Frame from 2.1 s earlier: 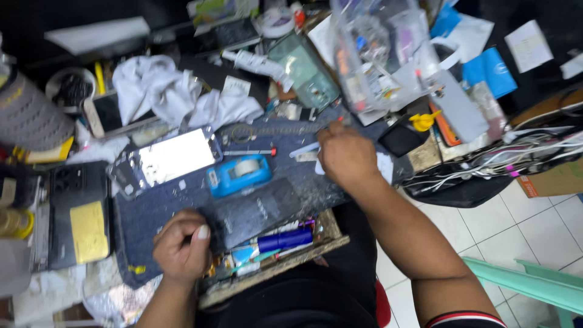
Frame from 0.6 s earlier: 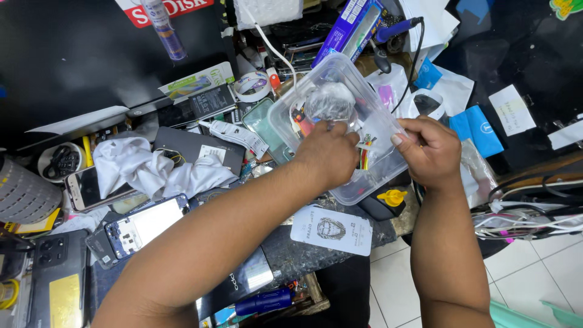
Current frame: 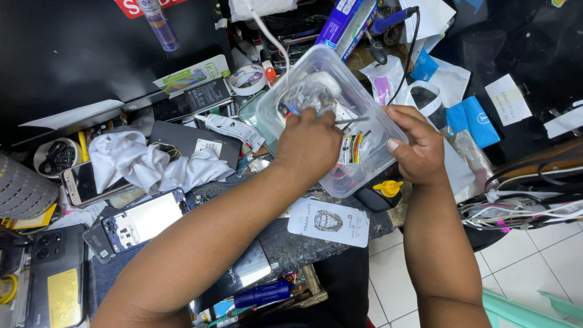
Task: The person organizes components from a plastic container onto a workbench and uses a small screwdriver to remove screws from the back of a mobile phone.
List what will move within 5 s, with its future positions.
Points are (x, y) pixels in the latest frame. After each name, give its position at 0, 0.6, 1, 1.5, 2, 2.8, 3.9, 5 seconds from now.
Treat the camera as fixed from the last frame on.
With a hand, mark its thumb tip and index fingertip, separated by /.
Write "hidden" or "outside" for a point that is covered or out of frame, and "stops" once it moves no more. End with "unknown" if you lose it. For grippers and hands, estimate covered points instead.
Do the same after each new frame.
bunch of glue tube, tweezers and bag of parts: (317, 100) (322, 109) (310, 110) (296, 111) (317, 107) (335, 129) stops
left hand: (329, 145)/(326, 141) (358, 158)/(357, 157) (331, 119)/(329, 116) (301, 134)/(324, 111) (353, 130)/(349, 105) (349, 145)/(347, 146) (361, 146)/(362, 147) (360, 143)/(361, 145)

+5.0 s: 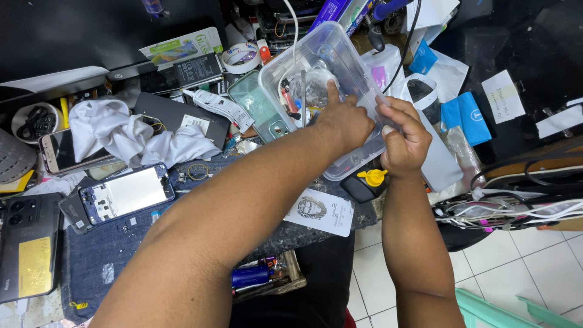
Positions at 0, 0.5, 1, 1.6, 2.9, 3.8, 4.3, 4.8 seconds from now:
clear plastic container: (328, 98) (337, 136) (310, 129) stops
tiny dark phone component: hidden hidden (167, 204) (210, 287) (188, 300) (160, 311) (178, 320) outside
left hand: (359, 133)/(359, 135) (374, 124)/(372, 100) (167, 224)/(168, 222) (206, 299)/(209, 291) (187, 305)/(185, 304) (155, 312)/(155, 315) (175, 326)/(173, 325) outside
right hand: (388, 133)/(381, 110) (384, 122)/(384, 107) (396, 185)/(396, 178) (215, 298)/(213, 287) (239, 233)/(236, 226) (246, 208)/(249, 201) (259, 227)/(263, 225) (232, 291)/(234, 289)

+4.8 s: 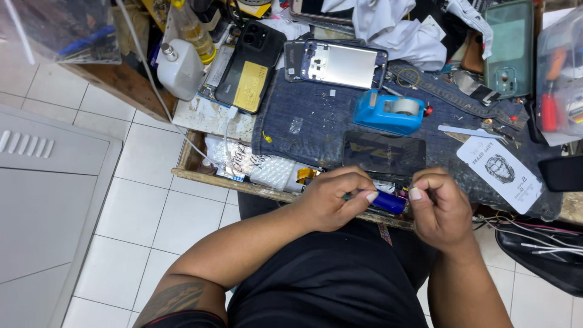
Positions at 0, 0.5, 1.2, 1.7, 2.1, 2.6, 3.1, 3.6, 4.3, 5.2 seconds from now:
tiny dark phone component: (377, 191) (374, 197) (367, 196) (367, 198) (367, 203) (365, 200) (366, 199) (413, 190) (418, 187) outside
left hand: (373, 196)/(372, 192) (368, 202)/(369, 195) (363, 201)/(365, 193) (361, 199)/(365, 194) (362, 206)/(363, 200) (357, 198)/(360, 197) (356, 201)/(362, 197) (361, 188)/(360, 192) (401, 189)/(405, 187) outside
right hand: (414, 188)/(418, 187) (376, 195)/(383, 192) (370, 193)/(373, 191) (368, 197)/(375, 193) (365, 206)/(374, 201) (364, 206)/(372, 200) (364, 203)/(372, 199) (412, 195)/(416, 194) (422, 194)/(422, 191) outside

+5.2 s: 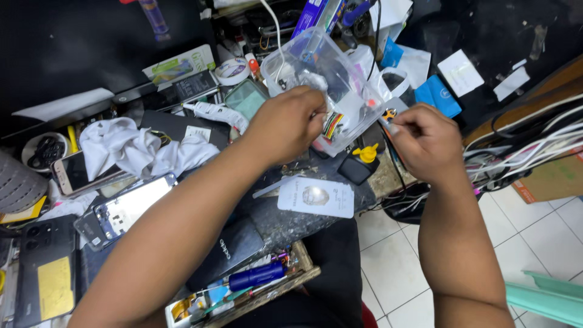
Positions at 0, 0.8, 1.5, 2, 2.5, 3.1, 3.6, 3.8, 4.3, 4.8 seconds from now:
bunch of glue tube, tweezers and bag of parts: (323, 105) (323, 105) (323, 105) (323, 105) (323, 105) (323, 105) (320, 108) (334, 76) (352, 68) (357, 72)
tiny dark phone component: (387, 116) (392, 102) hidden hidden hidden hidden hidden hidden hidden hidden
left hand: (322, 118)/(319, 112) (345, 93)/(349, 94) (298, 80)/(304, 74) (282, 92)/(292, 79) (281, 91)/(279, 81) (290, 125)/(299, 115) (289, 120)/(298, 110) (289, 118)/(298, 108) (297, 103)/(311, 86) (298, 110)/(319, 85)
right hand: (397, 127)/(401, 125) (396, 109)/(403, 110) (277, 212)/(269, 202) (293, 205)/(287, 197) (436, 129)/(431, 124) (332, 121)/(297, 89) (321, 114)/(309, 93) (332, 88)/(328, 64) (348, 78)/(351, 51) (352, 83)/(359, 57)

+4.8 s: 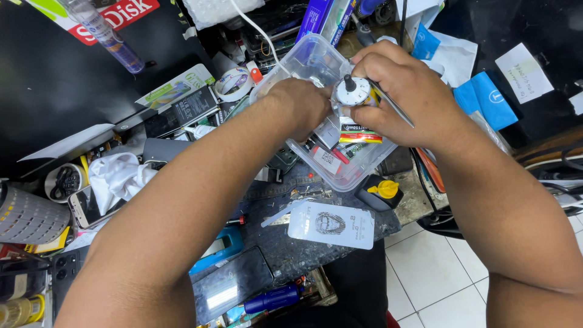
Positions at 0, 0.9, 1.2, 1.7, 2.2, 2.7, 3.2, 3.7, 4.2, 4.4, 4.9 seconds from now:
bunch of glue tube, tweezers and bag of parts: (357, 100) (396, 90) (404, 89) (393, 93) (387, 99) (390, 102) (391, 107) (391, 109) (394, 123) (407, 132) (411, 135)
left hand: (297, 138)/(322, 103) (312, 86)/(310, 82) (307, 91)/(306, 90) (321, 103)/(317, 102) (322, 63)/(330, 53) (309, 119)/(316, 120) (325, 89)/(326, 88) (322, 136)/(326, 130) (337, 138)/(334, 135) (343, 145)/(343, 144) (360, 178)/(348, 170)
right hand: (353, 113)/(358, 82) (379, 98)/(404, 75) (390, 98)/(413, 72) (380, 100)/(406, 77) (373, 108)/(397, 81) (376, 112)/(398, 85) (382, 122)/(398, 90) (378, 122)/(397, 90) (383, 133)/(400, 110) (386, 149)/(401, 124) (392, 149)/(413, 116)

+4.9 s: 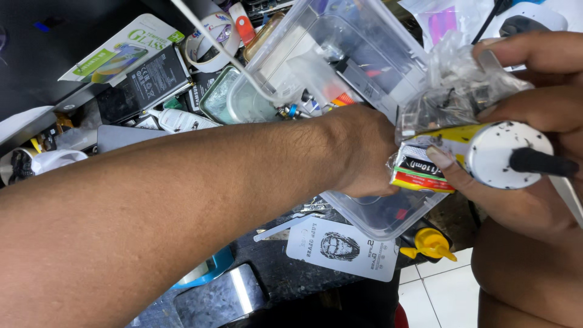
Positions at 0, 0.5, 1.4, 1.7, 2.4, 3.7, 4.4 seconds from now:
bunch of glue tube, tweezers and bag of parts: (474, 141) (466, 138) (451, 140) (448, 142) (436, 144) (418, 146) (416, 150)
left hand: (387, 185)/(369, 168) (371, 169)/(379, 163) (391, 177)/(391, 165) (392, 181)/(392, 164) (392, 181)/(390, 162) (386, 179)/(379, 164) (381, 181)/(378, 171)
right hand: (441, 158)/(487, 117) (432, 163)/(474, 126) (424, 153)/(464, 121) (422, 152)/(459, 124) (416, 155)/(461, 109) (407, 154)/(439, 119) (403, 160)/(444, 127)

